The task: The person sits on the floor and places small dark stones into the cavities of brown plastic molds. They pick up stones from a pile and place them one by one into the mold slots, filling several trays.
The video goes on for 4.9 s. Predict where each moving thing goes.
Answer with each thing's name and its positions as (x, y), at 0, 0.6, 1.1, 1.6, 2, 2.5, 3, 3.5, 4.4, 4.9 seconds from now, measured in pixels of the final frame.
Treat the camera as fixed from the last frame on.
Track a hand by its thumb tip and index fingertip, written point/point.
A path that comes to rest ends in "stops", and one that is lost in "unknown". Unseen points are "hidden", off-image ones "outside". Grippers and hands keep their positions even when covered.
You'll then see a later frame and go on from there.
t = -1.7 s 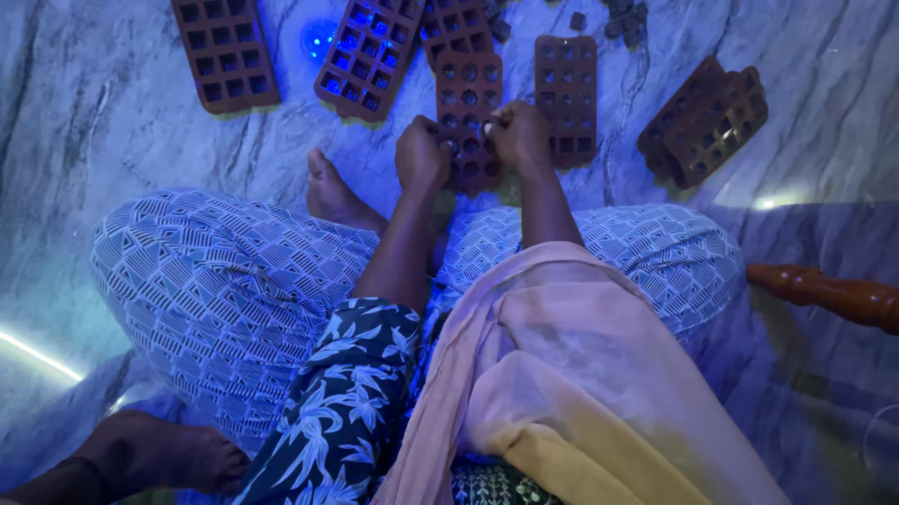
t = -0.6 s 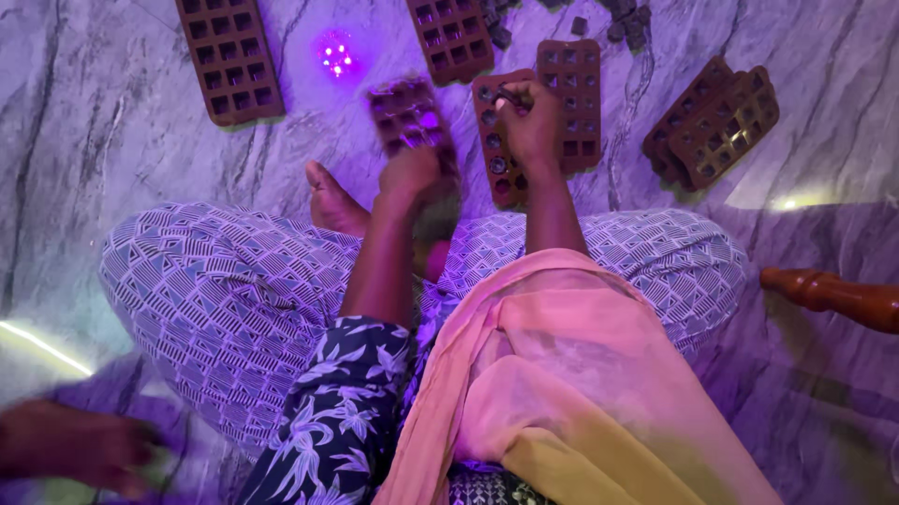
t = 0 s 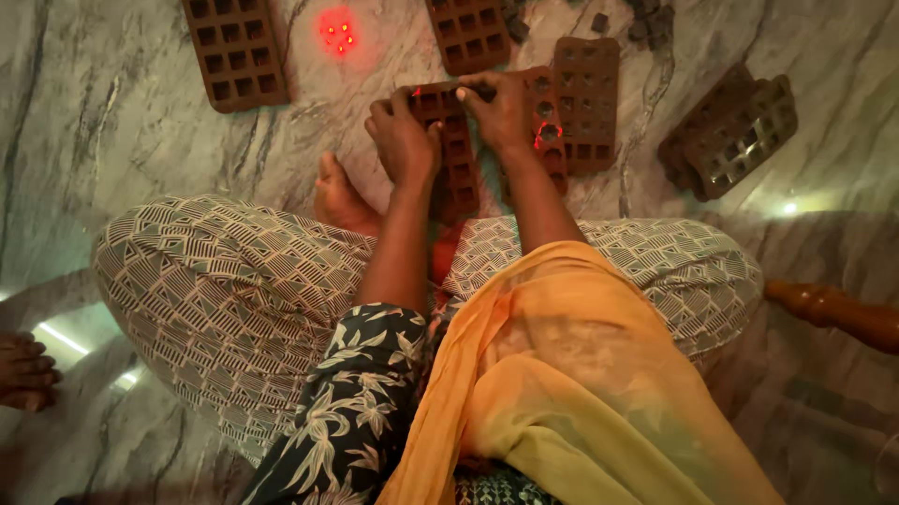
small dark stone: (475, 91) (464, 92) (452, 96) (450, 100) stops
left hand: (436, 128)/(406, 90) (438, 120)/(407, 89) (444, 107)/(405, 90) (449, 94)/(407, 88) (448, 94)/(407, 88) (457, 115)/(429, 88) (484, 155)/(481, 118) (488, 156)/(477, 126) (497, 156)/(489, 135) (494, 153)/(483, 137)
right hand: (460, 93)/(464, 81) (459, 95)/(465, 89) (455, 93)/(462, 84) (517, 50)/(524, 18) (511, 37)/(512, 12) (549, 71)/(555, 66) (523, 172)/(529, 155) (520, 170)/(532, 157) (526, 151)/(531, 152) (516, 26)/outside

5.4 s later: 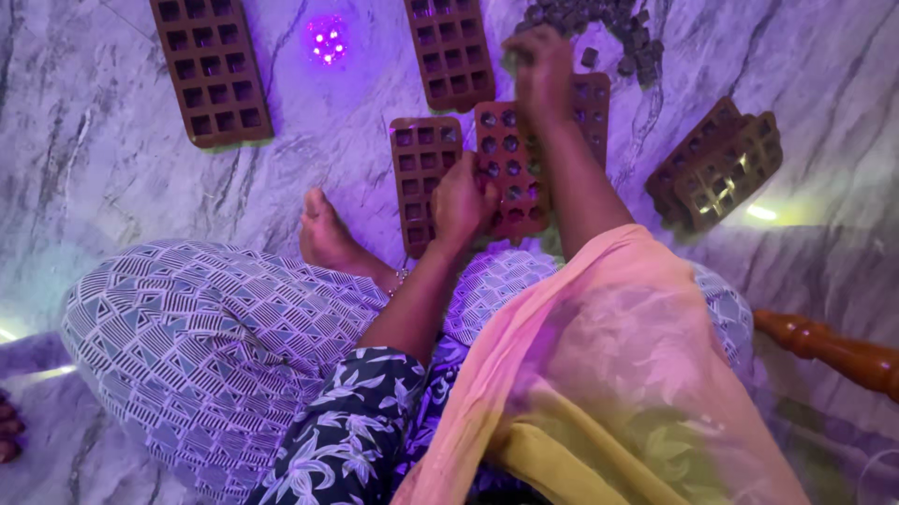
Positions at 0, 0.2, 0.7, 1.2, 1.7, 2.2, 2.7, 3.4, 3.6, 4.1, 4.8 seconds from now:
handful of small dark stones: (520, 56) (554, 47) (493, 160) (470, 159) (379, 132) (384, 141) (383, 141) (391, 144) (389, 145) (386, 142) (386, 135)
left hand: (489, 183)/(476, 167) (486, 172)/(476, 166) (446, 138)/(480, 136) (461, 146)/(476, 125) (355, 113)/(365, 101) (357, 122)/(367, 110) (360, 127)/(366, 109) (406, 128)/(406, 125) (404, 125)/(404, 126) (403, 129)/(392, 124) (398, 130)/(378, 125)
right hand: (515, 57)/(510, 43) (539, 46)/(537, 31) (493, 147)/(497, 128) (516, 135)/(517, 122) (475, 133)/(478, 120) (436, 131)/(441, 122) (435, 136)/(444, 128) (425, 136)/(420, 115) (417, 137)/(416, 115) (433, 148)/(428, 129) (432, 146)/(430, 128)

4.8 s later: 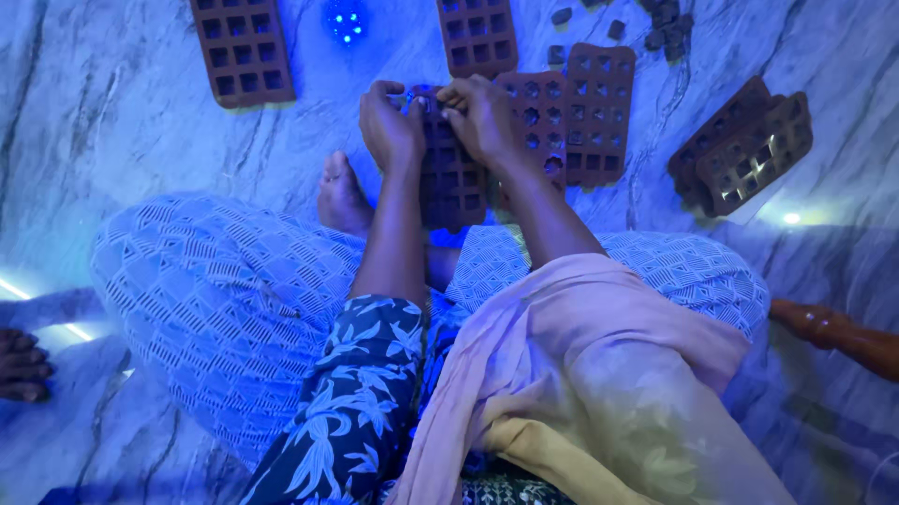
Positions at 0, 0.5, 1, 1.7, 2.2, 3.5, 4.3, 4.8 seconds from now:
handful of small dark stones: (402, 104) (419, 126) hidden hidden hidden hidden hidden hidden
left hand: (414, 99)/(394, 93) (410, 94)/(427, 87) (417, 127)/(415, 116) (422, 132)/(416, 120) (412, 141)/(419, 124) (429, 139)/(428, 121) (432, 148)/(423, 121) (428, 144)/(421, 122)
right hand: (447, 114)/(445, 95) (424, 133)/(416, 107) (454, 124)/(452, 116) (448, 129)/(449, 118) (448, 130)/(449, 118) (478, 96)/(481, 89) (484, 93)/(487, 85) (473, 106)/(476, 95)

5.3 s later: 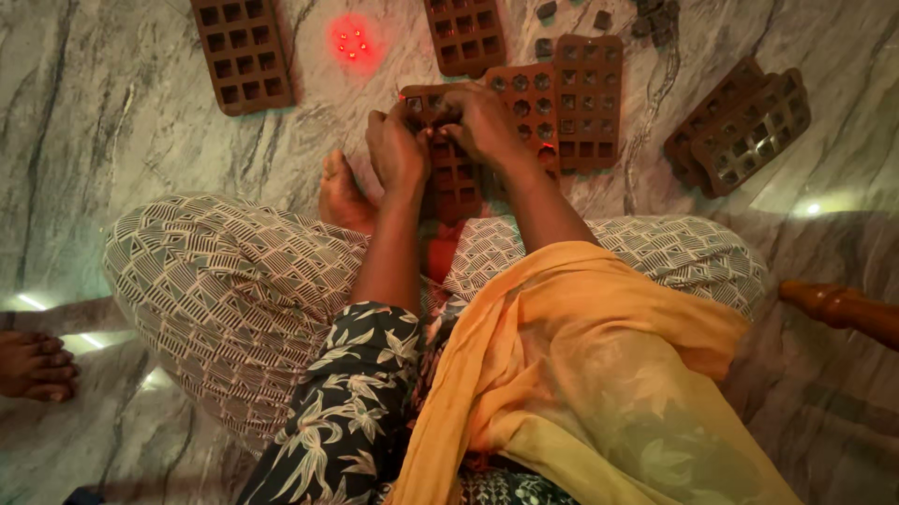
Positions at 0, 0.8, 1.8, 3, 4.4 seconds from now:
left hand: (426, 135)/(411, 110) (425, 126)/(405, 114) (419, 104)/(413, 97) (432, 90)/(426, 83) (427, 105)/(437, 104)
right hand: (445, 132)/(447, 112) (513, 56)/(516, 35) (607, 12)/(604, 10) outside (545, 137)/(561, 114)

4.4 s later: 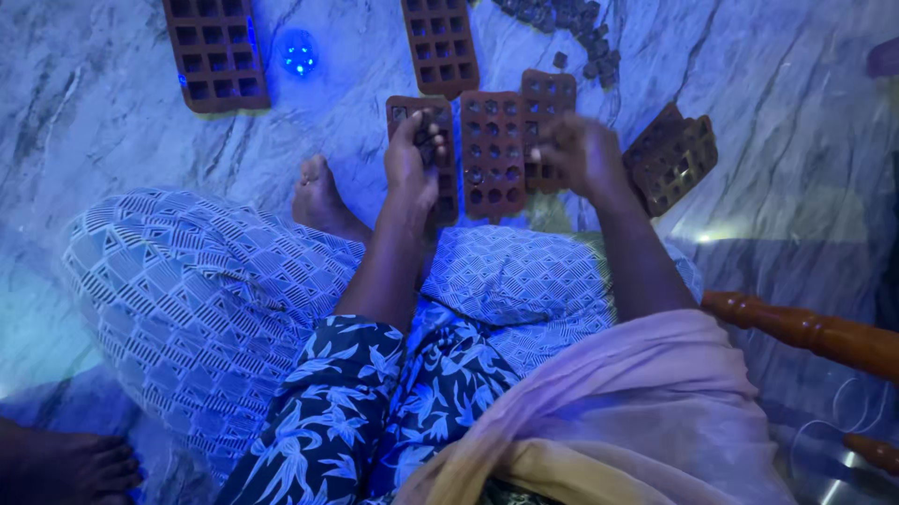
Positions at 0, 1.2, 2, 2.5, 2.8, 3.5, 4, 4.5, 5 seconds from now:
handful of small dark stones: (426, 137) (448, 148) (513, 178) (504, 178) (498, 178) (486, 178) (436, 135) (377, 121) (381, 123)
left hand: (417, 117)/(427, 116) (453, 126)/(457, 136) (520, 177)/(521, 164) (524, 174)/(528, 166) (523, 166)/(525, 156) (492, 148)/(509, 155) (427, 110)/(436, 114) (374, 110)/(362, 94) (360, 98)/(372, 99)
right hand: (532, 154)/(547, 134) (522, 170)/(530, 165) (531, 191)/(541, 188) (536, 193)/(546, 185) (543, 190)/(545, 181) (514, 165)/(509, 144) (540, 138)/(543, 126) (459, 134)/(460, 124) (448, 135)/(452, 125)

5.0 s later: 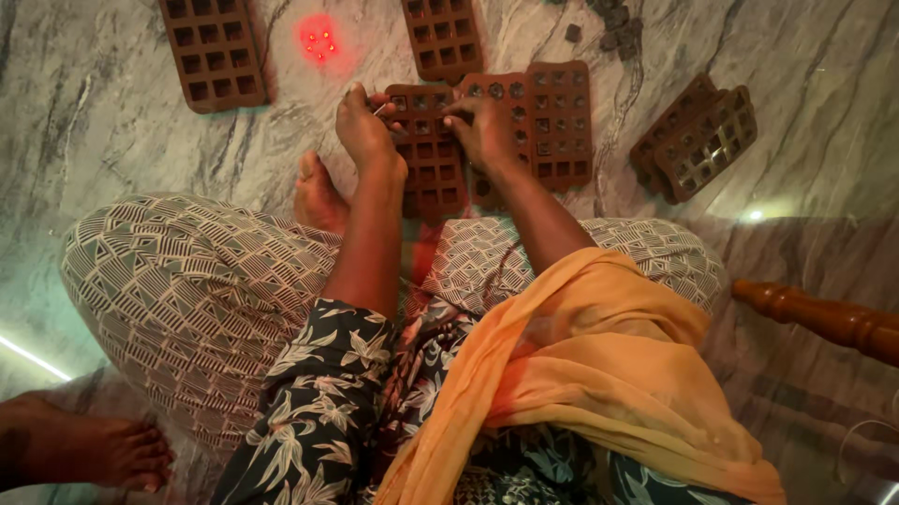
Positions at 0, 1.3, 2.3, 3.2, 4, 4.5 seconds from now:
handful of small dark stones: (377, 112) (418, 114) hidden hidden hidden hidden
left hand: (353, 88)/(367, 89) (397, 80)/(405, 91) (382, 110)/(375, 99) (410, 136)/(395, 125) (404, 163)/(398, 145) (410, 155)/(404, 126)
right hand: (445, 122)/(449, 111) (433, 108)/(433, 94) (431, 149)/(434, 139) (438, 126)/(445, 118) stops

